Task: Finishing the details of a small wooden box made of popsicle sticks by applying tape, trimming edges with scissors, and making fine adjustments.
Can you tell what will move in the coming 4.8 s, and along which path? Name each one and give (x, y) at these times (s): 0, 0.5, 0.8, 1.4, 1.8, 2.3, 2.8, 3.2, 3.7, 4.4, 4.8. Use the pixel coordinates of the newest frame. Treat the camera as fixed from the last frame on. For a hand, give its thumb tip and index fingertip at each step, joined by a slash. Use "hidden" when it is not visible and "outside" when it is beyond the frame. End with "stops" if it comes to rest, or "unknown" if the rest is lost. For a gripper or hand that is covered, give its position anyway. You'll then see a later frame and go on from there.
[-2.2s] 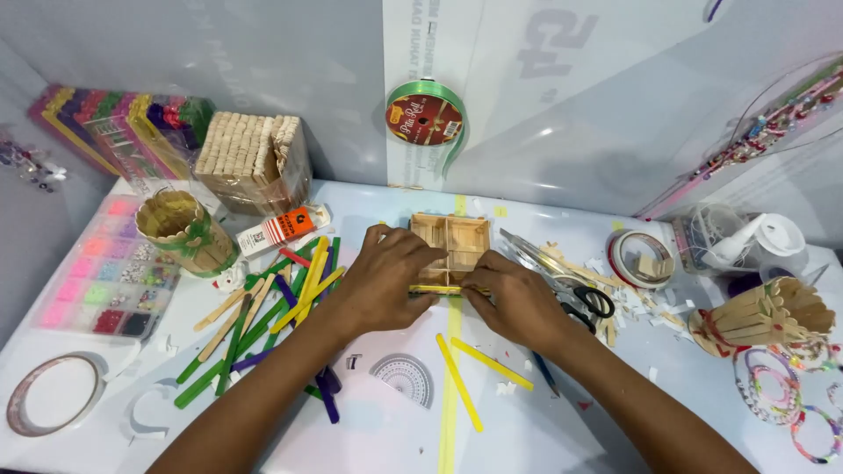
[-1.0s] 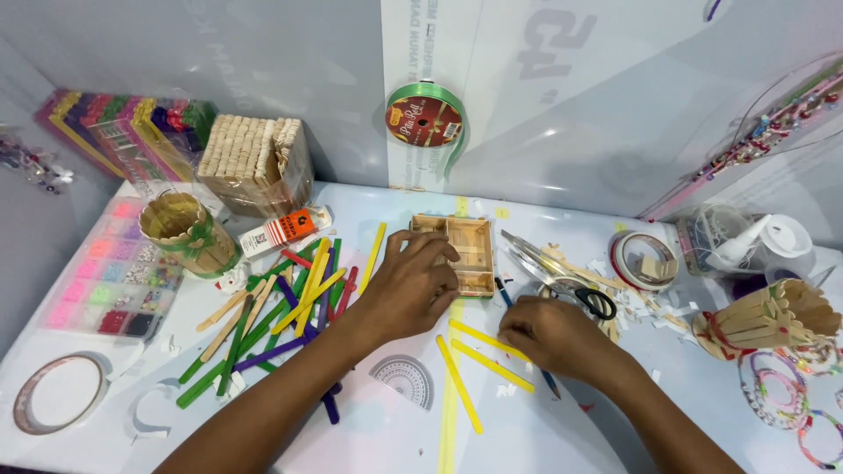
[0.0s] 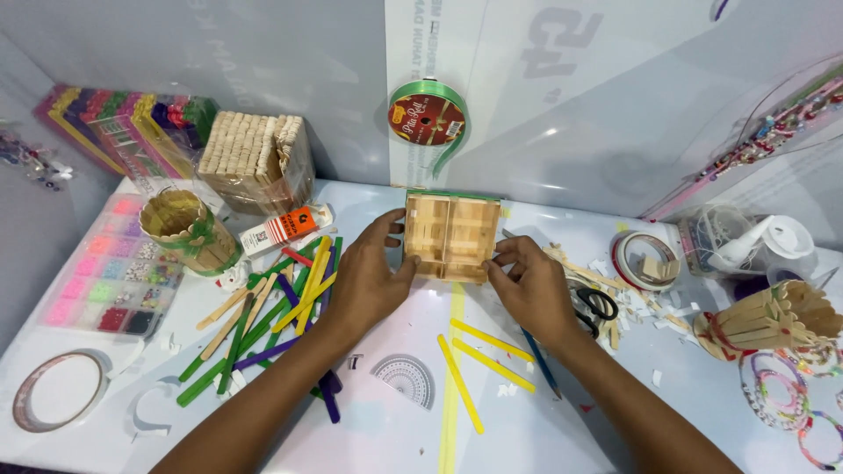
popsicle-stick box with green trim: (450, 237) (460, 269) (466, 249) (450, 239) stops
black-handled scissors: (580, 296) (580, 296) (580, 296) (580, 296) (580, 296) (580, 296) (576, 272) (563, 278) (483, 345) (273, 263) (282, 258)
yellow utility knife: hidden hidden hidden hidden hidden hidden (540, 257) (540, 257) (540, 257) (549, 244) (562, 236)
left hand: (411, 262)/(398, 211) (393, 264)/(417, 246) (400, 260)/(404, 219) (412, 327)/(420, 319) (387, 281)/(388, 281) (415, 297)/(415, 292) (437, 314)/(441, 308) (430, 300)/(417, 310) (482, 352)/(486, 343) (285, 209)/(339, 237) (275, 208)/(325, 230)
right hand: (492, 266)/(499, 250) (497, 279)/(504, 244) (494, 274)/(494, 248) (481, 252)/(475, 247) (480, 251)/(484, 250) (539, 264)/(532, 252) (567, 311)/(567, 285) (566, 308)/(572, 299) (490, 368)/(495, 364) (553, 256)/(556, 246) (574, 242)/(575, 238)

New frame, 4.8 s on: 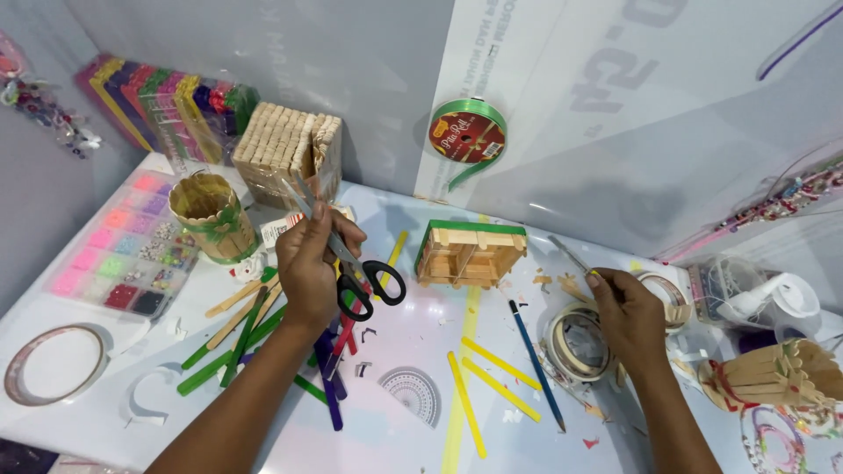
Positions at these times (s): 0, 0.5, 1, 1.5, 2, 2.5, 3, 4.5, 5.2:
black-handled scissors: (345, 257) (347, 257) (355, 261) (415, 354) (426, 374) (413, 367) stops
yellow utility knife: (584, 267) (594, 269) (576, 271) (563, 274) stops
white double-sided tape roll: (578, 342) (578, 342) (578, 342) (578, 342) (578, 342) (591, 338) (590, 317) (487, 317) (479, 296)
left hand: (317, 204)/(361, 233) (317, 204)/(361, 231) (328, 205)/(370, 236) (451, 336)/(428, 348) (453, 353)/(427, 358) (432, 332)/(404, 347) (440, 316)/(418, 324) (456, 317)/(461, 304) (439, 289)/(446, 278)
right hand: (595, 274)/(595, 271) (607, 282)/(600, 278) (582, 277)/(571, 258) (565, 303)/(559, 287) (533, 345)/(539, 340) (580, 336)/(577, 331) (569, 330)/(579, 334) (523, 341)/(520, 319) (530, 351)/(521, 351)

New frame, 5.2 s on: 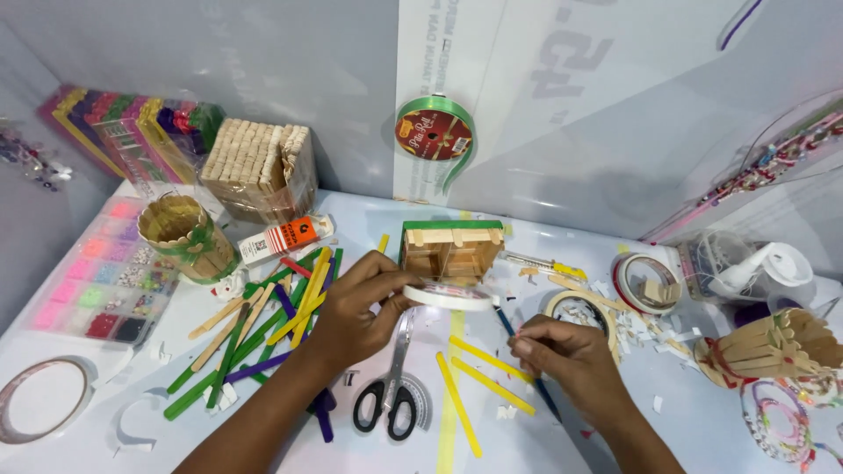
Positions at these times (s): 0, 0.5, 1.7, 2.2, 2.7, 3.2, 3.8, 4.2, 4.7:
black-handled scissors: (394, 377) (394, 377) (394, 377) (394, 377) (394, 377) (394, 377) (403, 388) (423, 397) (512, 374)
white double-sided tape roll: (449, 295) (418, 271) (431, 332) (430, 333) (426, 316) (386, 281) (393, 288) (409, 291) (403, 289)
left hand: (413, 291)/(419, 280) (388, 264)/(397, 275) (432, 310)/(433, 299) (430, 311)/(434, 301) (426, 303)/(420, 310) (401, 290)/(394, 306) (407, 310)/(393, 325) (418, 315)/(405, 326) (412, 309)/(401, 321)
right hand: (515, 345)/(506, 347) (642, 333)/(643, 340) (437, 360)/(441, 369) (436, 356)/(438, 369) (426, 345)/(423, 348) (382, 413)/(390, 367) (423, 421)/(408, 402) (456, 433)/(441, 395) (528, 417)/(507, 374)

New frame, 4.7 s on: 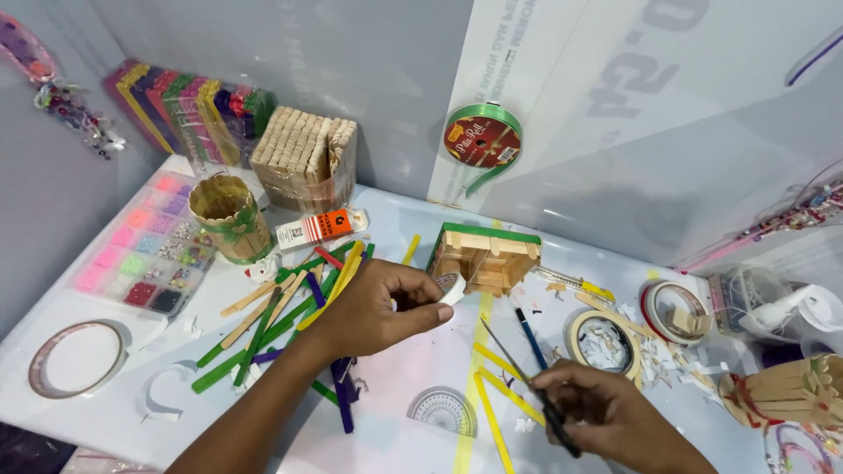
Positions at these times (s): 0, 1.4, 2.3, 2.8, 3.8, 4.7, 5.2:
black-handled scissors: (533, 388) (493, 344) (493, 343) (494, 344) (484, 332) (467, 373) (469, 374)
white double-sided tape roll: (447, 291) (450, 311) (450, 310) (448, 313) (434, 350) stops
small snippet of white tape: hidden hidden hidden hidden (459, 310) (448, 290) (466, 304)
left hand: (451, 312)/(437, 323) (470, 341)/(457, 345) (471, 342)/(458, 346) (470, 345)/(439, 355) (451, 323)/(458, 300) (444, 291)/(446, 288) (461, 305)/(462, 308)
right hand: (548, 433)/(529, 388) (497, 395)/(493, 331) (502, 389)/(493, 330) (512, 385)/(493, 336) (502, 355)/(494, 321) (495, 404)/(486, 365) (489, 322)/(484, 321)

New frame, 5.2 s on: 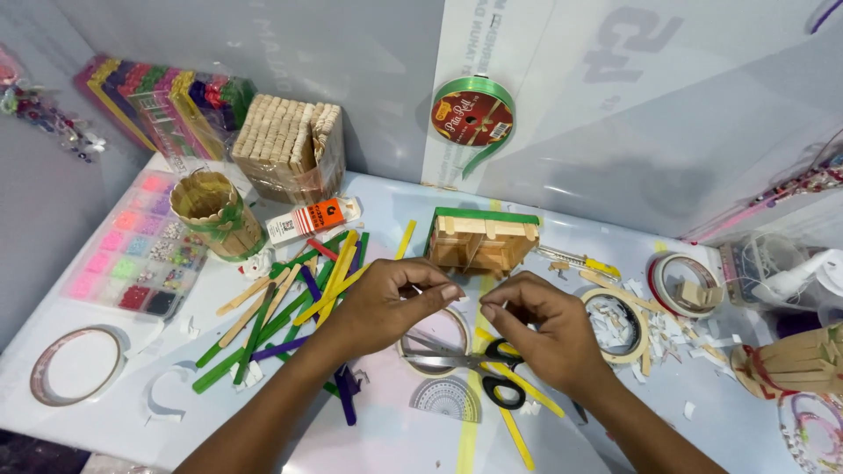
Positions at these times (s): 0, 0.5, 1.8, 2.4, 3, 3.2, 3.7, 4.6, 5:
popsicle-stick box with green trim: (483, 241) (483, 241) (483, 241) (483, 241) (487, 227) (486, 219) (477, 216) stops
small snippet of white tape: (461, 292) (464, 292) (467, 289) (486, 286) (487, 285) hidden hidden hidden hidden
left hand: (456, 293)/(458, 296) (454, 287)/(459, 294) (458, 285)/(465, 283) (433, 270)/(417, 203) (454, 257)/(444, 246) (456, 258)/(444, 243) (455, 265)/(437, 250) stops
right hand: (487, 309)/(481, 308) (473, 298)/(470, 296) (476, 294)/(472, 296) (494, 292)/(489, 293) (492, 292)/(487, 292) (478, 291)/(472, 292) (465, 277)/(460, 276) stops

